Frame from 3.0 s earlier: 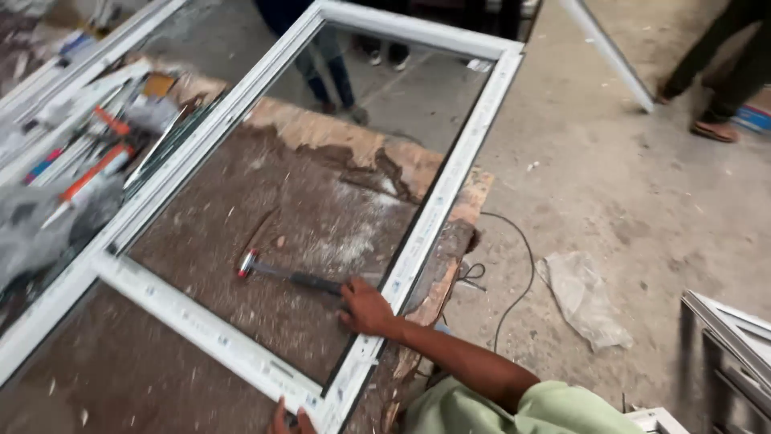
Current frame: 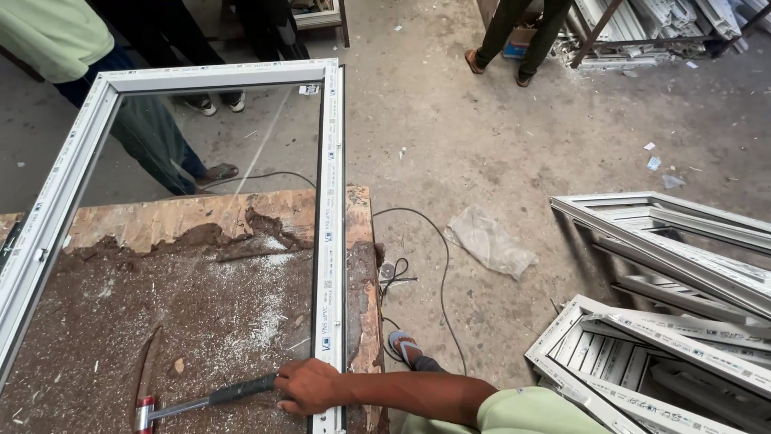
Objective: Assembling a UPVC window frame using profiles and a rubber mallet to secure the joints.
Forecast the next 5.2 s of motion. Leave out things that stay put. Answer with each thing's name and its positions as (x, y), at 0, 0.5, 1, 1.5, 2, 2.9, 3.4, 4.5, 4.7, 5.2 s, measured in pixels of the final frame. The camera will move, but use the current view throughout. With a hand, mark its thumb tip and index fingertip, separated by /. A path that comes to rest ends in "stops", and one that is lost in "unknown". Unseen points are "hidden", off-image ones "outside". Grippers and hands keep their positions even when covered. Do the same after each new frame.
red-tipped mallet with black grip: (207, 400) (198, 385) (182, 399) (157, 422) (144, 427) outside stops
right hand: (281, 410)/(279, 389) (275, 384)/(282, 367) (269, 384)/(272, 364) (257, 377)/(261, 365) (252, 374)/(253, 363) unknown

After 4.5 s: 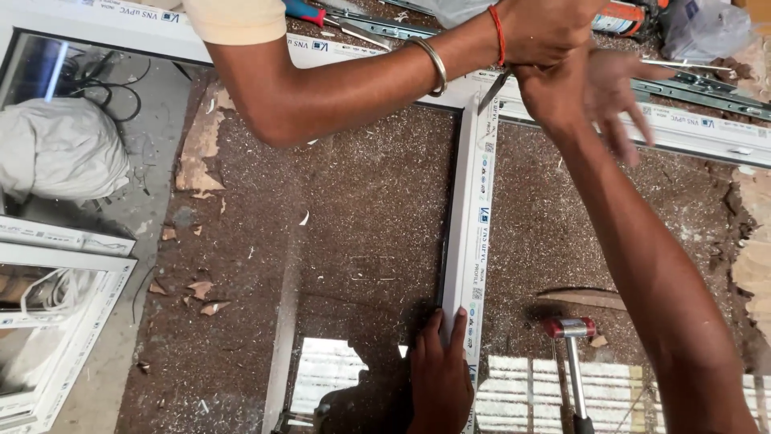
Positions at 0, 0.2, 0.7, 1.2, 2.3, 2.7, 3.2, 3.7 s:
white uPVC glazing bead strip: (455, 271) (455, 271) (455, 271) (455, 271) (455, 271) (434, 280) (430, 286) (443, 258)
left hand: (459, 356)/(458, 312) (458, 355)/(459, 313) (457, 356)/(455, 315) (457, 353)/(454, 315) (451, 344)/(448, 307) (432, 337)/(438, 307) (441, 323)/(433, 309) (461, 328)/(447, 316)
right hand: (515, 57)/(530, 34) (512, 63)/(521, 37) (507, 78)/(512, 69) (501, 87)/(498, 84) unknown

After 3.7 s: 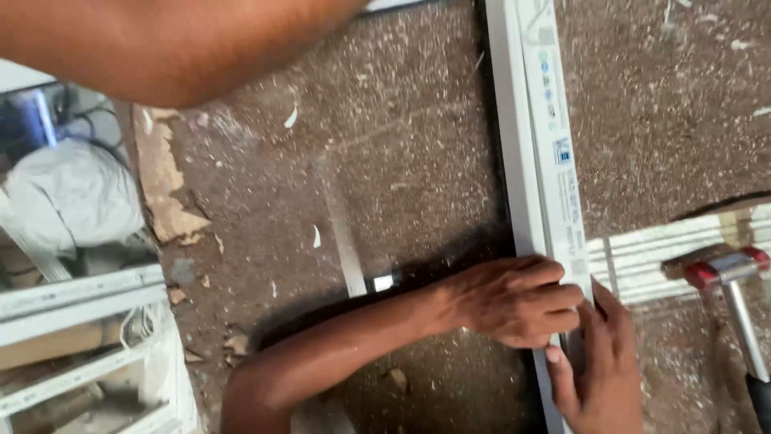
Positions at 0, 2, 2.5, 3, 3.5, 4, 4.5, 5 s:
white uPVC glazing bead strip: (526, 229) (550, 318) (576, 318) (566, 322) (522, 336) (468, 305) (420, 285) (389, 293)
left hand: (563, 334)/(541, 317) (591, 401)/(605, 383) (607, 406)/(637, 387) (591, 404)/(590, 388) (582, 412)/(547, 378) outside/(547, 387) (528, 428)/(516, 380) (522, 427)/(496, 377)

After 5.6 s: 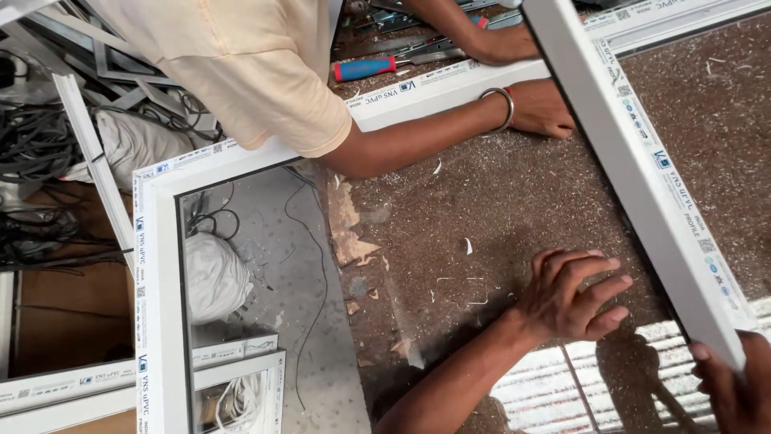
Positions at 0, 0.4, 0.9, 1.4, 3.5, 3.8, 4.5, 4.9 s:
white uPVC glazing bead strip: (638, 193) (639, 217) (739, 228) outside outside outside outside outside
left hand: (622, 314)/(622, 281) (610, 293)/(606, 267) (601, 282)/(595, 261) (600, 280)/(584, 261) outside outside outside outside
right hand: (690, 350)/(708, 344) (701, 358)/(728, 331) outside outside unknown

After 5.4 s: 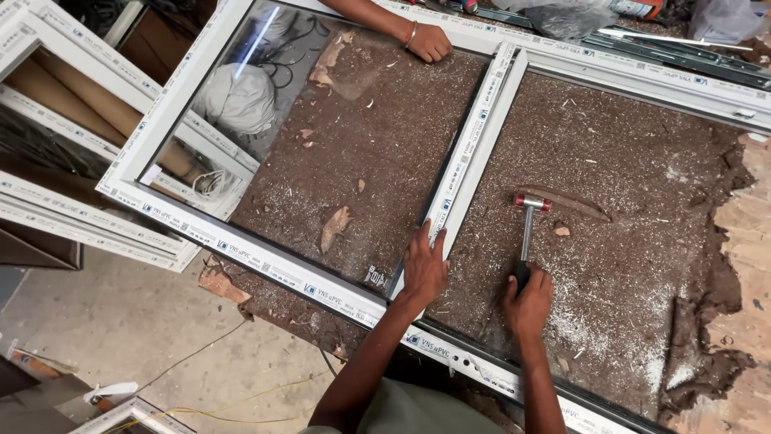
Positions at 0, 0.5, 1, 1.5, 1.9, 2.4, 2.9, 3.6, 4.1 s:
red-tipped mallet with black grip: (525, 251) (542, 262) (540, 257) (540, 258) (538, 255) (537, 256) (499, 320) (468, 365) (420, 398)
white uPVC glazing bead strip: (479, 163) (477, 155) (482, 147) (485, 148) (485, 151) (486, 152) (483, 161) (432, 200) (440, 241)
left hand: (446, 265)/(439, 231) (444, 263)/(442, 225) (448, 247)/(444, 229) (452, 247)/(445, 233) (450, 244)/(445, 234) (452, 243)/(445, 228) (451, 242)/(446, 226) (421, 240)/(428, 233) (397, 285)/(432, 266)
right hand: (513, 279)/(530, 267) (525, 284)/(542, 270) (524, 282)/(544, 269) (523, 280)/(544, 265) (523, 278)/(543, 262) (524, 279)/(538, 266) (488, 343)/(492, 329) (443, 378)/(460, 365) (394, 408)/(416, 386)

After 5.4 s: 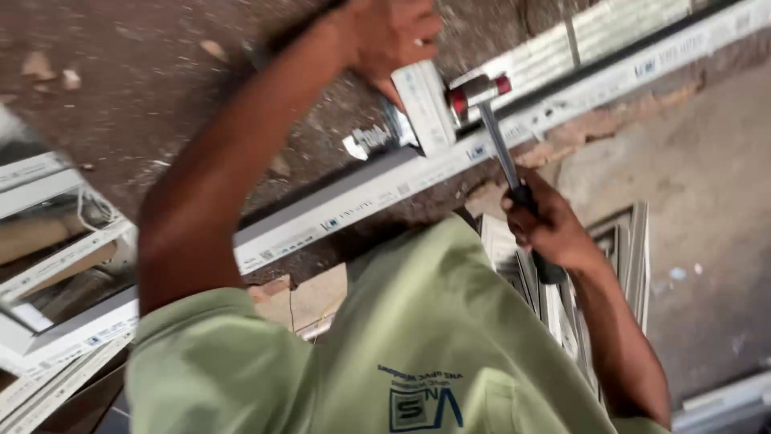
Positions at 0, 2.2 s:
red-tipped mallet with black grip: (513, 178) (524, 141)
right hand: (514, 217)/(510, 166) (514, 171)/(526, 142)

